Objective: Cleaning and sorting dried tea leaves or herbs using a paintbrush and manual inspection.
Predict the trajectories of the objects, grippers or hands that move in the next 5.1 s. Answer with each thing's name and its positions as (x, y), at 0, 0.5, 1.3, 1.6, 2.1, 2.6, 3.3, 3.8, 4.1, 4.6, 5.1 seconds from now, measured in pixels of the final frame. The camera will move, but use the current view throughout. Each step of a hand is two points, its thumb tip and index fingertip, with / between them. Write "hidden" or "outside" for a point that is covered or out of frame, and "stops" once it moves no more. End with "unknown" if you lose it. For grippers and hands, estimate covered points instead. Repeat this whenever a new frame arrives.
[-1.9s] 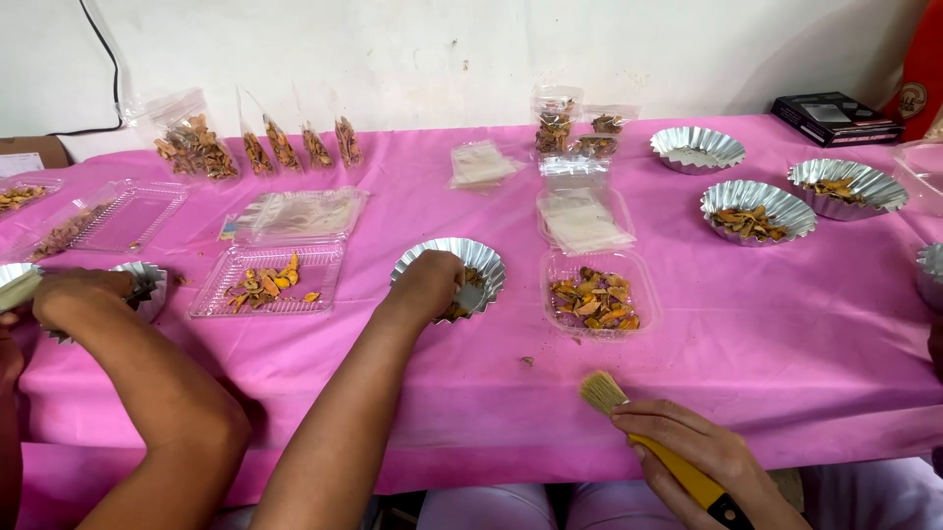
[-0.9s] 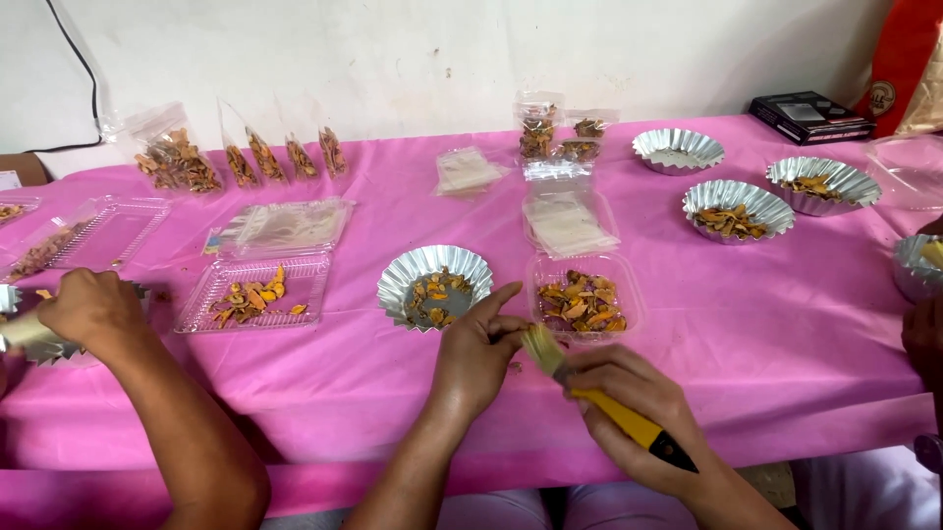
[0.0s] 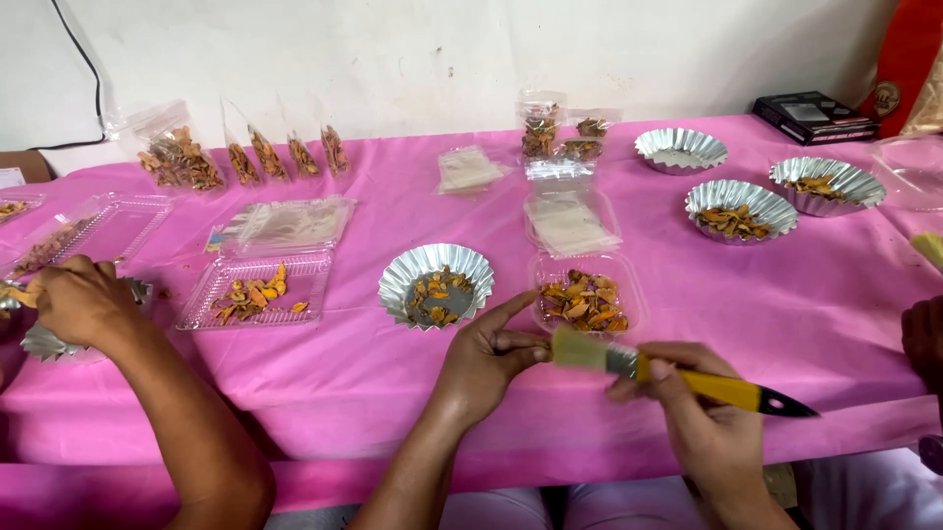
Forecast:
yellow-handled paintbrush: (682, 380) (676, 396) (726, 418) (726, 420) (632, 378) (649, 391) (695, 401) (765, 432) (765, 437) (755, 435) (688, 386)
dried orange herb piece: hidden hidden hidden hidden (525, 322) (532, 334) (547, 365) hidden hidden hidden hidden
left hand: (547, 349)/(535, 290) (566, 344)/(552, 288) (427, 307)/(432, 298) (426, 299)/(436, 303) (518, 324)/(524, 332) (532, 334)/(540, 329) (553, 366)/(558, 363) (573, 292)/(587, 288) (484, 287)/(494, 289) (424, 298)/(435, 302) (441, 274)/(452, 277)
right hand: (652, 368)/(638, 351) (651, 384)/(635, 381) (691, 402)/(668, 398) (686, 403)/(666, 399) (601, 365)/(588, 357) (613, 373)/(603, 358) (665, 390)/(644, 384) (726, 417)/(699, 409) (724, 418)/(696, 413) (708, 416)/(682, 412) (650, 378)/(636, 361)

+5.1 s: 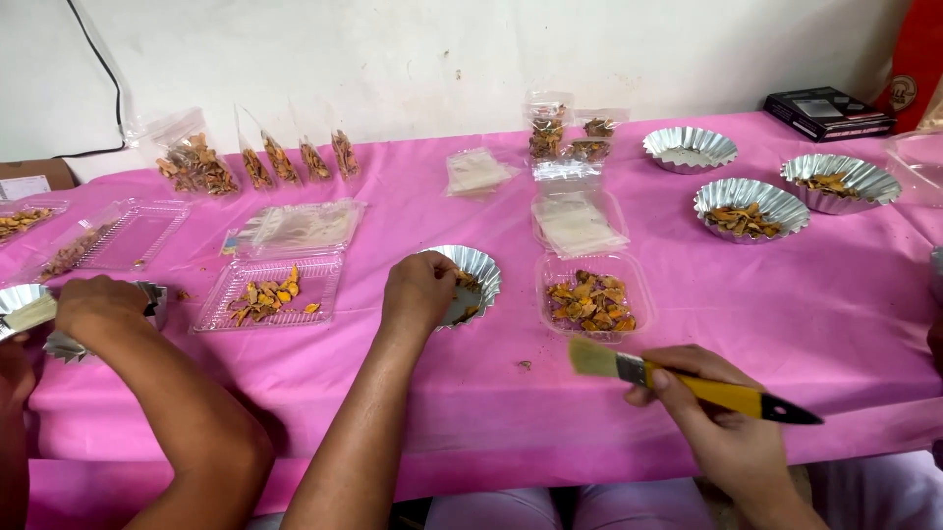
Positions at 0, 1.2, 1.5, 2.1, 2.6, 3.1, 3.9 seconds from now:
yellow-handled paintbrush: (693, 386) (705, 365) (735, 416) (756, 429) (741, 419) (735, 417) (649, 379)
dried orange herb piece: (458, 274) (554, 337) (573, 312) hidden hidden hidden hidden
left hand: (447, 277)/(458, 280) (553, 336)/(557, 334) (574, 313)/(560, 328) (443, 306)/(446, 302) (439, 289)/(445, 298) (432, 296)/(439, 300) (542, 329)/(551, 320)
right hand: (654, 378)/(640, 361) (674, 357)/(656, 341) (694, 404)/(671, 396) (716, 416)/(688, 407) (703, 406)/(676, 399) (699, 406)/(673, 398) (614, 367)/(604, 350)

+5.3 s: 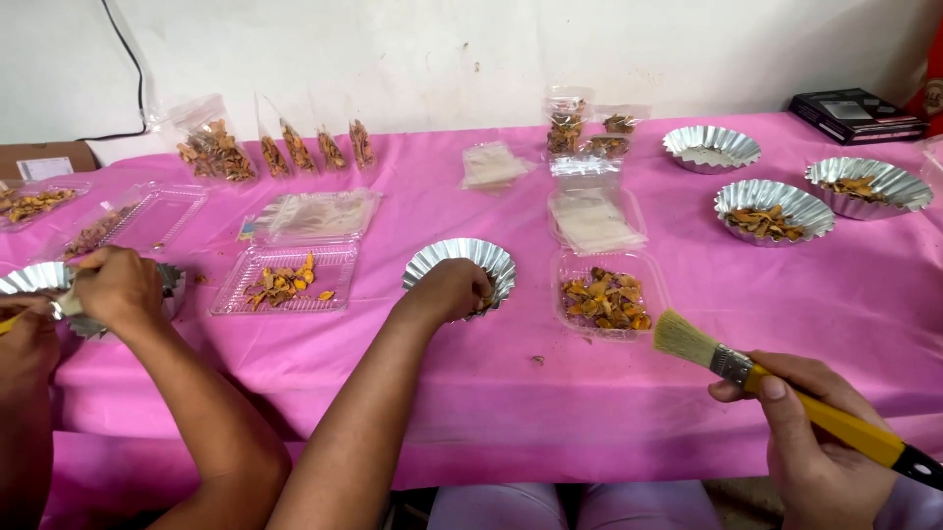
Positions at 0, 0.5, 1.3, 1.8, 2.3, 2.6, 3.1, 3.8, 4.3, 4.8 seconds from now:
yellow-handled paintbrush: (800, 403) (789, 402) (663, 374) (665, 395) (640, 378) (656, 386) (674, 368) (671, 373) (755, 418) (685, 412)
dried orange herb piece: hidden (490, 276) (550, 309) (546, 311) (594, 357) (601, 362) (606, 350) (601, 352) (583, 349) (569, 347)
left hand: (463, 303)/(478, 308) (479, 281)/(494, 273) (541, 314)/(547, 291) (540, 320)/(545, 293) (583, 364)/(603, 336) (590, 368)/(611, 342) (596, 353)/(602, 343) (590, 355)/(595, 347) (578, 355)/(582, 349) (568, 353)/(574, 351)
right hand: (771, 374)/(752, 354) (754, 374)/(735, 356) (623, 360)/(616, 345) (626, 372)/(616, 375) (621, 372)/(594, 345) (609, 370)/(605, 367) (624, 347)/(625, 352) (625, 351)/(619, 356) (750, 424)/(684, 376) (632, 396)/(636, 379)

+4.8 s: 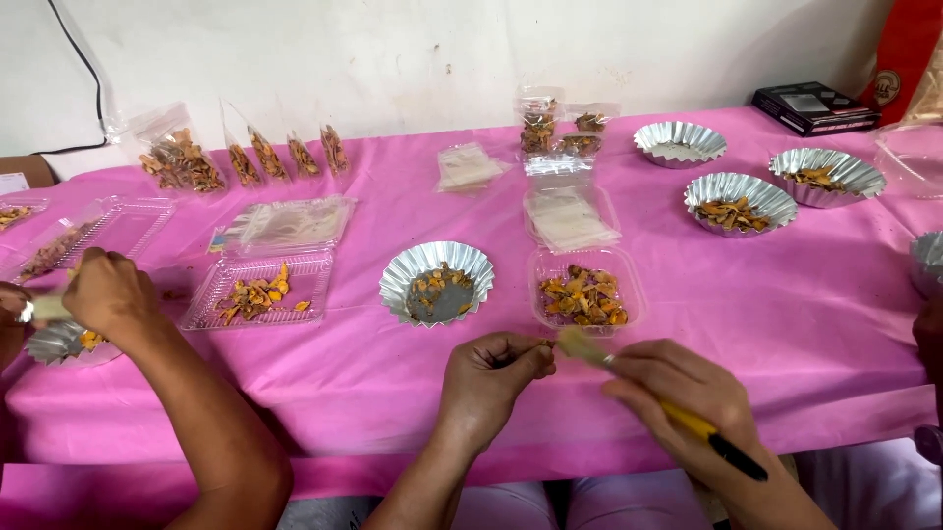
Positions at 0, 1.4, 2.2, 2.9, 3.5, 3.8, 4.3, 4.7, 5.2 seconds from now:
yellow-handled paintbrush: (663, 403) (761, 431) (721, 400) (680, 353) (738, 373) (769, 387) (763, 394) (762, 392) (652, 351)
dried orange herb piece: hidden hidden (476, 284) (549, 340) (583, 332) hidden hidden hidden hidden
left hand: (548, 351)/(555, 349) (457, 287)/(456, 286) (477, 287)/(479, 283) (543, 346)/(550, 337) (575, 338)/(578, 339) (561, 282)/(573, 294) (421, 293)/(428, 286) (426, 277)/(431, 284) (531, 322)/(538, 321)
right hand: (611, 390)/(614, 374) (705, 380)/(687, 394) (680, 370)/(654, 371) (640, 327)/(620, 315) (704, 328)/(673, 324) (735, 337)/(705, 334) (733, 343)/(703, 340) (728, 346)/(702, 345) (610, 336)/(610, 316)

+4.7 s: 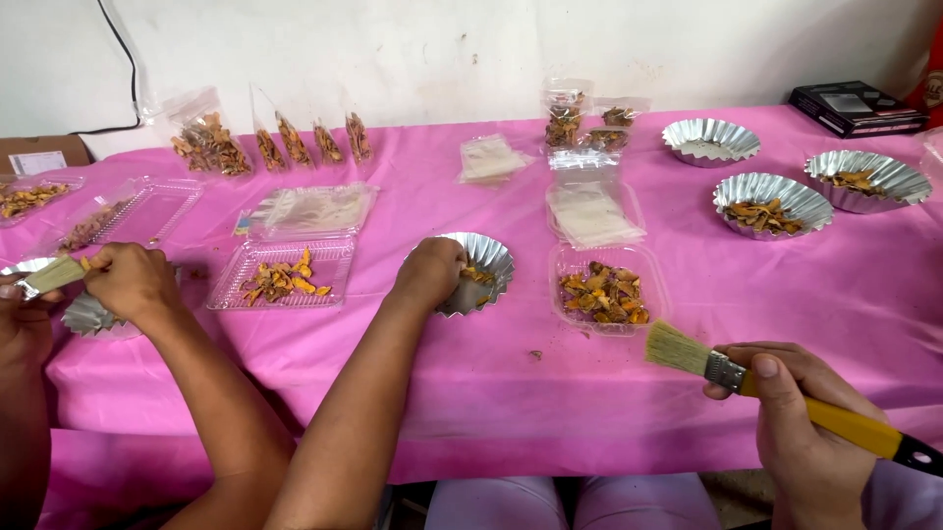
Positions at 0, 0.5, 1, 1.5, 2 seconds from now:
yellow-handled paintbrush: (796, 402) (681, 354) (690, 372) (718, 395) (737, 402)
dried orange herb piece: hidden (556, 324) (564, 335) (575, 342) (594, 336)
left hand: (448, 269)/(453, 277) (555, 319)/(561, 318) (560, 330)/(565, 327) (559, 336)/(570, 333) (576, 329)/(589, 328)
right hand: (761, 353)/(734, 350) (638, 337)/(638, 317) (643, 355)/(641, 333) (671, 369)/(653, 371) (688, 377)/(670, 382)

